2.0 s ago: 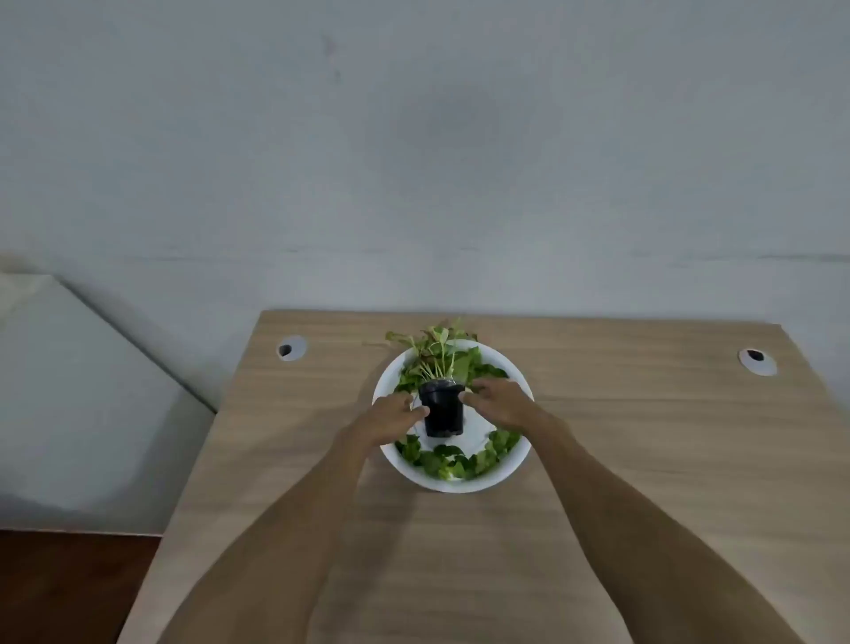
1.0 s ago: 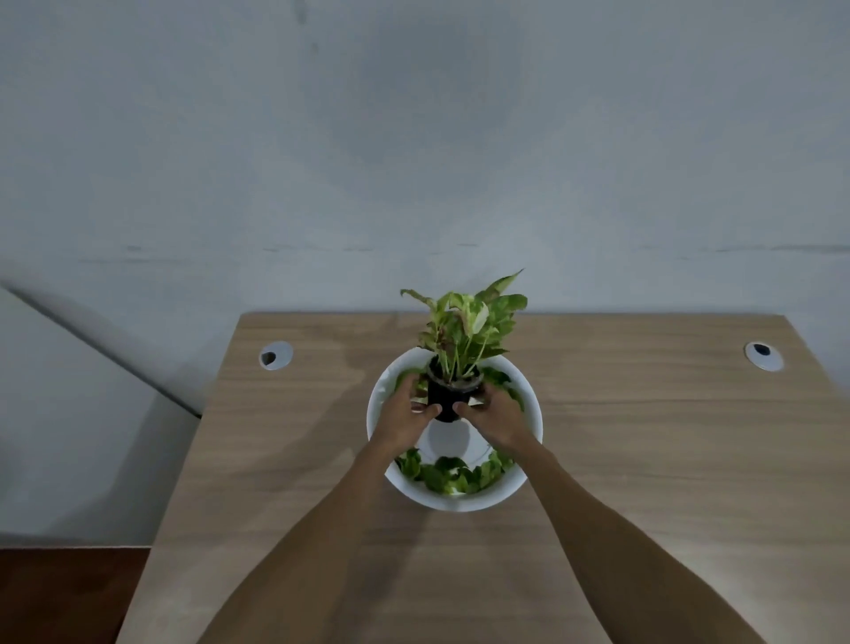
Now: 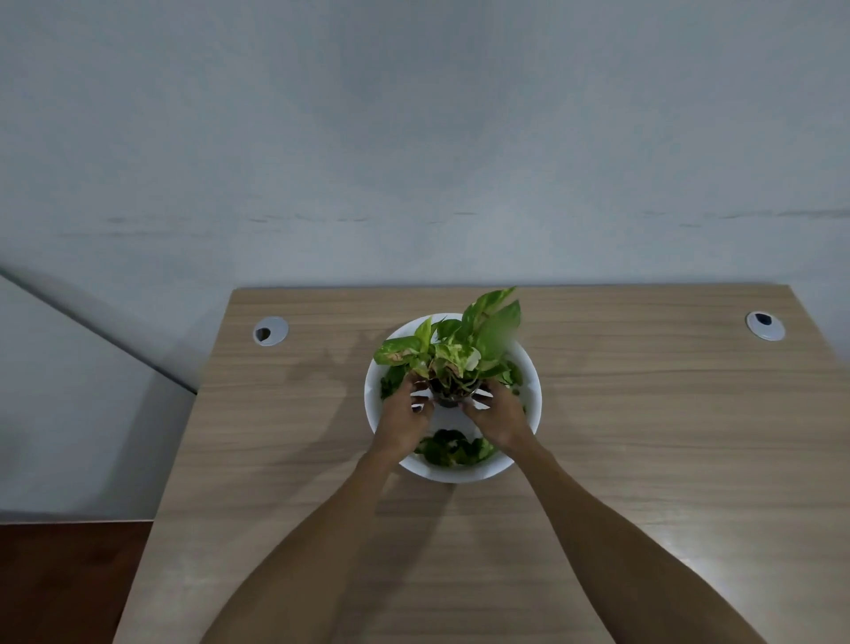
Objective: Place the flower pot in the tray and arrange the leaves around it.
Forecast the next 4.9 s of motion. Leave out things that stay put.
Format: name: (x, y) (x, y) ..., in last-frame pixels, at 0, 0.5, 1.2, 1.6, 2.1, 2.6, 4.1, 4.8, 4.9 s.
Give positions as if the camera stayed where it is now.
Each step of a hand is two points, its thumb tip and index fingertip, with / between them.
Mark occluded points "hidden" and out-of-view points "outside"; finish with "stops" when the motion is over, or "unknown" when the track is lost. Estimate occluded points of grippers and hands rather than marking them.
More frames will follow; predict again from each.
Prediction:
left hand: (429, 401)/(430, 378) (400, 399)/(407, 364) (422, 441)/(423, 435) (425, 437)/(413, 408) (426, 440)/(423, 414) (425, 443)/(417, 424) (434, 463)/(441, 443) (426, 458)/(440, 449) (426, 453)/(439, 442)
right hand: (464, 401)/(470, 380) (495, 395)/(489, 370) (484, 442)/(480, 440) (481, 421)/(489, 392) (493, 414)/(486, 405) (502, 429)/(500, 412) (460, 467)/(450, 439) (468, 457)/(459, 457) (468, 453)/(457, 452)

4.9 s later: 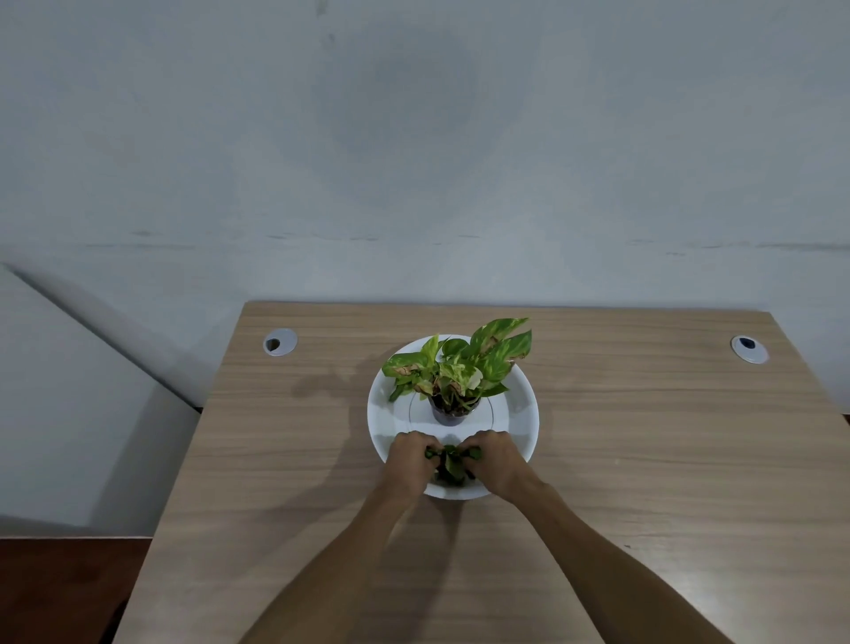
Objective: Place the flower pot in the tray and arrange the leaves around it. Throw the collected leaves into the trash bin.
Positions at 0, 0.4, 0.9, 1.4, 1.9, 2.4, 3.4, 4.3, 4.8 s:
bunch of loose green leaves: (452, 463) (452, 438) (452, 438) (454, 442) (446, 450) (397, 455) outside outside outside
left hand: (429, 460)/(442, 450) (431, 434)/(442, 430) (423, 437)/(428, 429) (425, 446)/(425, 438) (423, 453)/(418, 443) (364, 462)/(359, 451) outside outside outside
right hand: (469, 461)/(459, 460) (479, 442)/(465, 439) (485, 440)/(475, 440) (484, 437)/(477, 436) (468, 446)/(467, 445) (422, 446)/(423, 442) outside outside/(138, 628) (134, 639)/(130, 626)

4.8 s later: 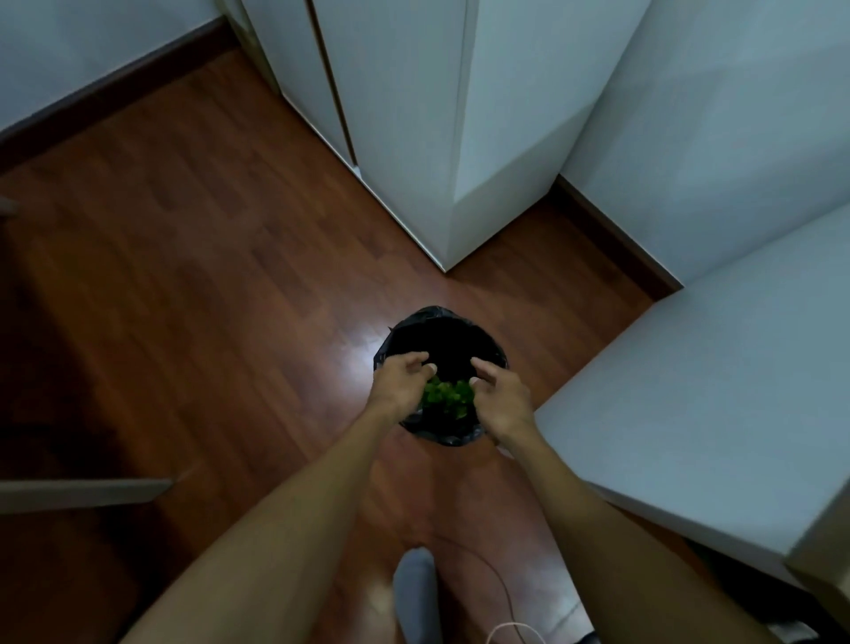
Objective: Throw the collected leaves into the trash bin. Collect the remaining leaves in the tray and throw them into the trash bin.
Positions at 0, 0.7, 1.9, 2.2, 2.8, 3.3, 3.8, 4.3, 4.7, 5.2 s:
left hand: (435, 365)/(427, 354) (412, 350)/(414, 361) unknown
right hand: (478, 377)/(472, 355) (468, 362)/(472, 330) unknown

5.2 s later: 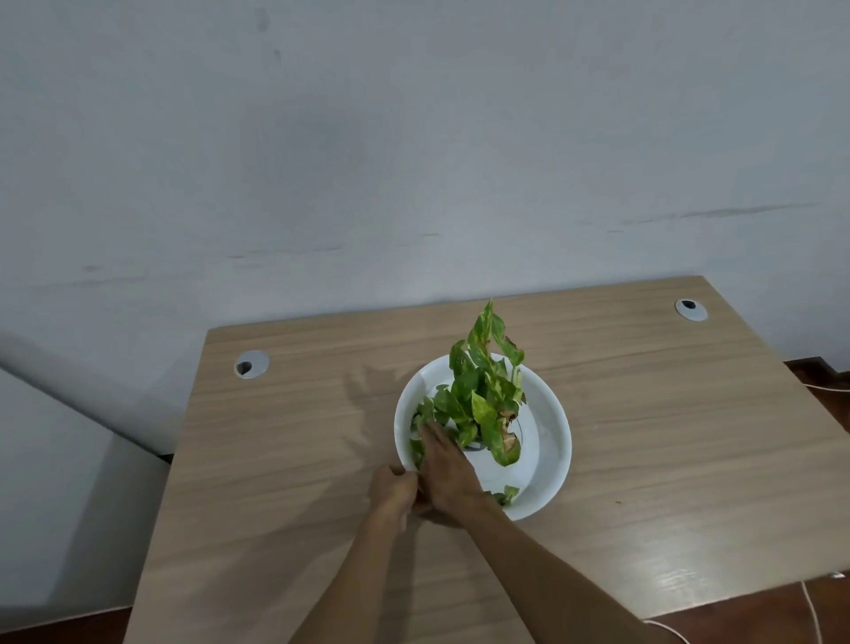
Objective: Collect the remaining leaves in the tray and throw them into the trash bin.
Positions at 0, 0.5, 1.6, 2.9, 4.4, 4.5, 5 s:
smaller bunch of loose green leaves: (428, 432) (442, 442) (495, 482) (525, 485) stops
left hand: (414, 482)/(419, 478) (426, 498)/(436, 487) (412, 454)/(420, 459) (435, 476)/(437, 476) (445, 483)/(445, 473) (446, 484)/(445, 474) (442, 477)/(442, 470)
right hand: (416, 474)/(423, 424) (434, 473)/(435, 471) (425, 438)/(431, 401) (468, 488)/(454, 443) (467, 489)/(453, 452) (468, 484)/(454, 448) (463, 492)/(453, 470)

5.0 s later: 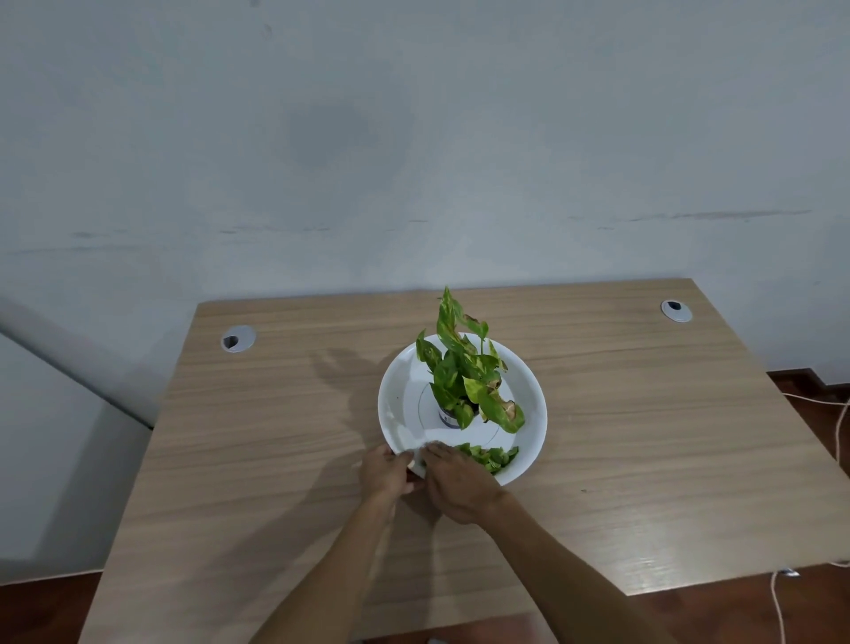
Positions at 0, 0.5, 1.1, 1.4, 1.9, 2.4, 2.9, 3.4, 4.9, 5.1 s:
smaller bunch of loose green leaves: (485, 458) (489, 452) (488, 446) (482, 449) (450, 458) (452, 455) (454, 456) (454, 464) (443, 455) (422, 451)
left hand: (412, 455)/(412, 449) (406, 452)/(412, 455) (401, 449)/(400, 448) (401, 450)/(398, 448) (399, 450)/(396, 449) (446, 455)/(424, 417) (448, 460)/(445, 448) (437, 458)/(445, 455) (439, 471)/(441, 464) (416, 468)/(415, 462)
right hand: (429, 469)/(423, 449) (419, 462)/(411, 440) (429, 469)/(426, 440) (433, 479)/(436, 457) (483, 491)/(486, 488) (467, 457)/(470, 434) (455, 470)/(451, 454) (464, 461)/(457, 460) (454, 469)/(446, 462) (432, 468)/(426, 460)

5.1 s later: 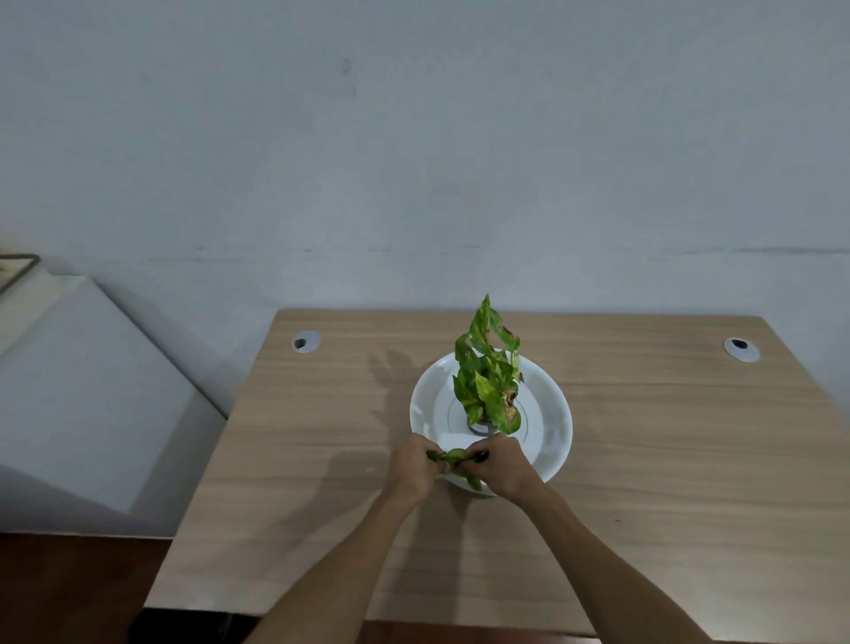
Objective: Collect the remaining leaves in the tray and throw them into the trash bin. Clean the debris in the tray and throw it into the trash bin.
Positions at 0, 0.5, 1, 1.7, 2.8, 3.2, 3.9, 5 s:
smaller bunch of loose green leaves: (458, 461) (370, 449) (193, 478) (82, 604) (184, 615) (181, 634) (181, 634) hidden
left hand: (448, 469)/(448, 463) (331, 461)/(325, 458) (93, 524)/(94, 520) outside (115, 641)/(111, 635) outside outside (332, 473)/(333, 485)
right hand: (462, 471)/(458, 463) (370, 454)/(370, 452) (179, 475)/(180, 473) (35, 593)/(40, 592) (142, 595)/(145, 592) (146, 593)/(140, 591) outside/(31, 548) (392, 481)/(401, 467)

